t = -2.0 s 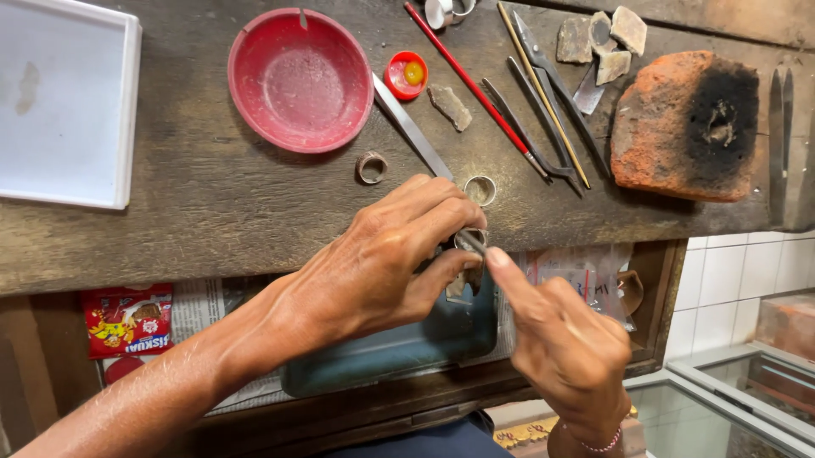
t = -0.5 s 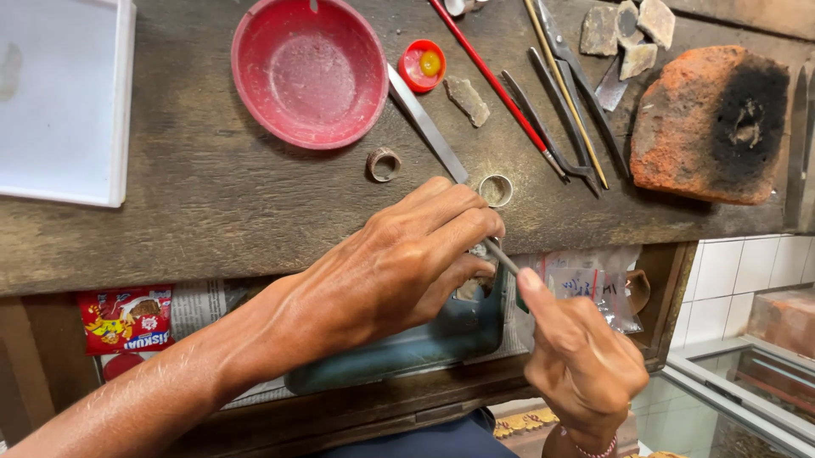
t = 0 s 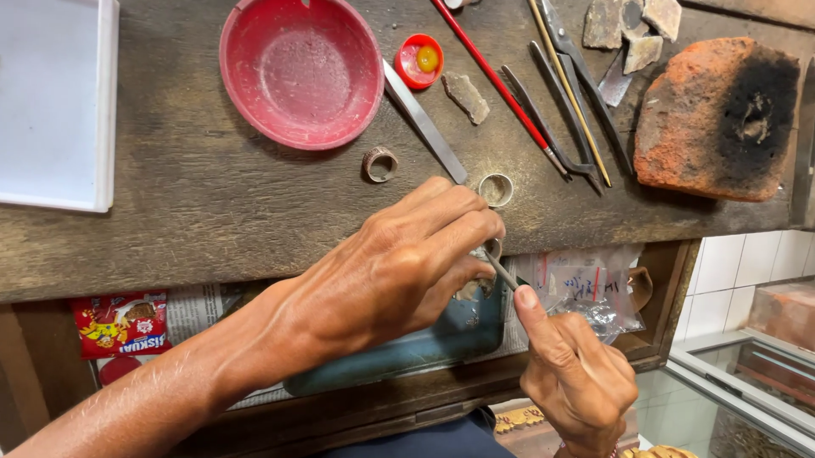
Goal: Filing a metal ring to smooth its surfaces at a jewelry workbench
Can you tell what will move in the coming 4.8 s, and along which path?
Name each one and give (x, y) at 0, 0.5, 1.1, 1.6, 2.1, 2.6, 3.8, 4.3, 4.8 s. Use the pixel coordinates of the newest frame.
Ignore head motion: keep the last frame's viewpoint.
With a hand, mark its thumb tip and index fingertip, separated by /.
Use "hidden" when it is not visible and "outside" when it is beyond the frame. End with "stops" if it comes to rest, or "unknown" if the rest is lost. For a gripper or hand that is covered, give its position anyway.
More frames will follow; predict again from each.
small metal hand file: (508, 279) (515, 269) (490, 257) (518, 283) (506, 273) (532, 285) (513, 271) (513, 282) (521, 279)
left hand: (491, 266)/(485, 253) (490, 273)/(487, 250) (491, 262)/(495, 251) (496, 274)/(492, 250) (497, 268)/(497, 248) (499, 271)/(501, 249) (498, 271)/(498, 254) (496, 266)/(492, 256) (499, 271)/(499, 254)
right hand: (549, 314)/(526, 292) (555, 305)/(535, 287) (548, 293)/(508, 268) (559, 315)/(537, 297) (560, 312)/(526, 287) (569, 322)/(557, 306) (565, 301)/(532, 283) (573, 316)/(532, 293) (556, 311)/(540, 292)

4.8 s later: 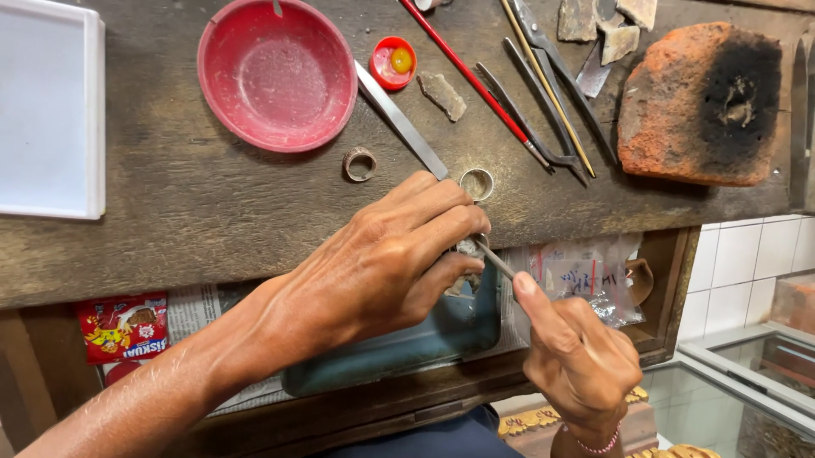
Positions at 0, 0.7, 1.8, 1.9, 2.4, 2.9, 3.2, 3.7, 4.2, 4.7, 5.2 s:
small metal hand file: (506, 270) (508, 266) (504, 276) (494, 264) (515, 280) (479, 244) (509, 279) (482, 250) (490, 261) (512, 277) (482, 243)
right hand: (542, 299)/(524, 281) (545, 301)/(526, 282) (555, 305)/(525, 288) (550, 295)/(511, 274) (555, 309)/(536, 293) (526, 270)/(493, 250) (550, 316)/(528, 292) (533, 278)/(502, 257) (535, 289)/(507, 271) (553, 311)/(533, 291) (529, 276)/(498, 252)

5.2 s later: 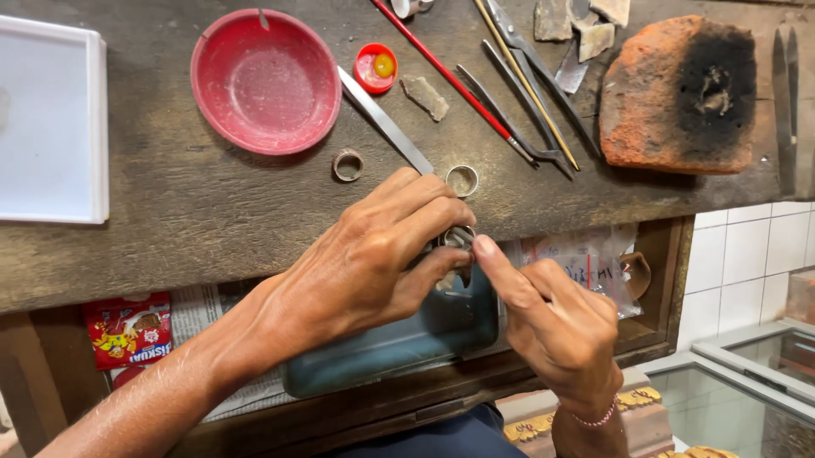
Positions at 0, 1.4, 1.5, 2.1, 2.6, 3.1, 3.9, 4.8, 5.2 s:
small metal hand file: (467, 235) (490, 253) (494, 265) (494, 266) (494, 263) (487, 254) (466, 230) (482, 249) (495, 261)
right hand: (514, 266)/(482, 244) (533, 283)/(510, 264) (537, 296)/(515, 275) (537, 293)/(512, 276) (537, 294)/(513, 272) (536, 282)/(506, 261) (522, 253)/(481, 232) (532, 272)/(497, 256) (545, 283)/(513, 268)

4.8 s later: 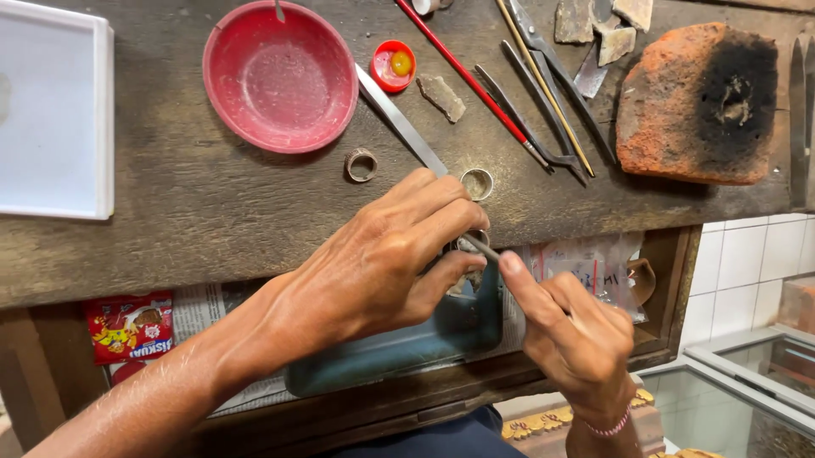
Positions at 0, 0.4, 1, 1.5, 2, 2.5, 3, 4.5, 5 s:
patterned silver ring: (472, 242) (473, 240) (475, 242) (486, 255) (492, 314) (463, 304) (455, 301) (445, 299) (438, 301)
small metal hand file: (492, 254) (504, 266) (485, 239) (582, 275) (520, 292) (487, 295) (480, 299) (476, 290) (477, 289)
left hand: (483, 259)/(475, 237) (485, 258)/(477, 236) (488, 259)/(478, 236) (497, 282)/(498, 241) (496, 360)/(497, 308) (465, 339)/(460, 295) (454, 333)/(450, 287) (446, 334)/(442, 288) (445, 327)/(439, 290)
right hand: (541, 279)/(508, 262) (554, 291)/(523, 275) (547, 269)/(502, 245) (568, 286)/(575, 249) (507, 299)/(507, 279) (482, 295)/(482, 284) (474, 295)/(477, 289) (469, 299)/(470, 280) (468, 301)/(464, 279)

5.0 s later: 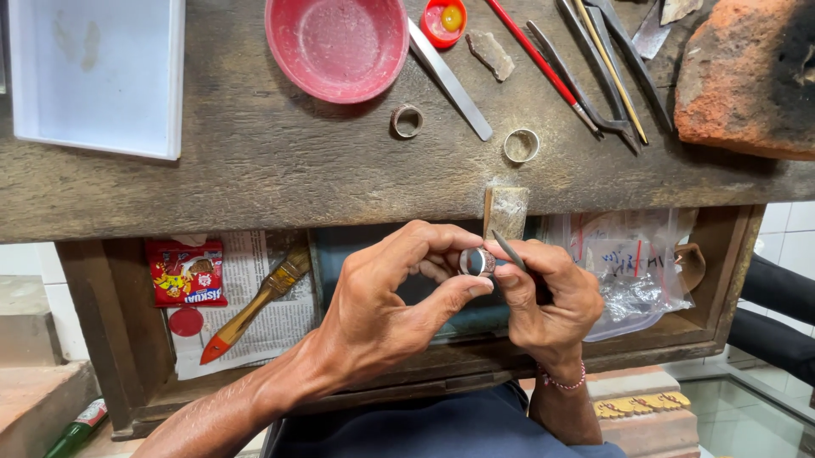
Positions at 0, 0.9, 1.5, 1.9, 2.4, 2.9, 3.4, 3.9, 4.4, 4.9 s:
left hand: (484, 283)/(479, 246) (481, 280)/(476, 244) (481, 280)/(465, 240) (485, 283)/(469, 250) (480, 288)/(482, 244) (473, 282)/(472, 229) (476, 281)/(488, 240) (479, 286)/(455, 271) (476, 289)/(452, 219) (483, 292)/(466, 244)
right hand: (505, 266)/(502, 246) (501, 268)/(501, 252) (501, 268)/(502, 249) (503, 267)/(500, 249) (499, 273)/(511, 259) (493, 271)/(504, 264) (510, 274)/(513, 259) (513, 267)/(514, 252) (501, 267)/(500, 250) (498, 269)/(498, 259)

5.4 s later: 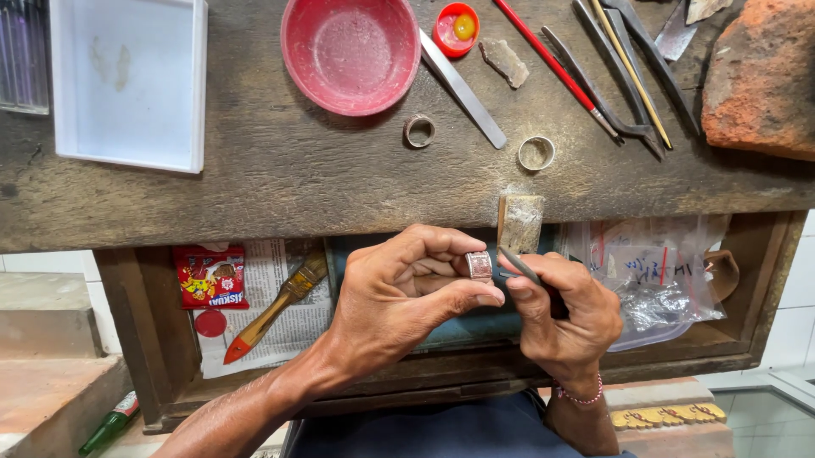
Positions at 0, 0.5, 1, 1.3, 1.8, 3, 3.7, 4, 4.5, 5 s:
patterned silver ring: (479, 265) (478, 266) (478, 261) (478, 261) (477, 262) (492, 273) (483, 273) (481, 275) (518, 269) (544, 241)
small metal hand file: (526, 270) (538, 270) (538, 269) (536, 268) (529, 268) (527, 276) (522, 279) (522, 279) (550, 272) (565, 258)
left hand: (495, 301)/(476, 255) (497, 298)/(479, 257) (484, 288)/(479, 244) (482, 288)/(477, 243) (483, 289)/(477, 241) (480, 279)/(498, 241) (489, 298)/(485, 256) (494, 302)/(489, 258) (540, 298)/(545, 261) (537, 262)/(556, 230)
right hand: (518, 276)/(518, 261) (529, 274)/(527, 259) (527, 276)/(528, 260) (525, 276)/(526, 261) (518, 276)/(520, 261) (517, 282)/(524, 269) (511, 286)/(521, 274) (515, 286)/(521, 275) (545, 287)/(551, 266) (569, 291)/(587, 259)

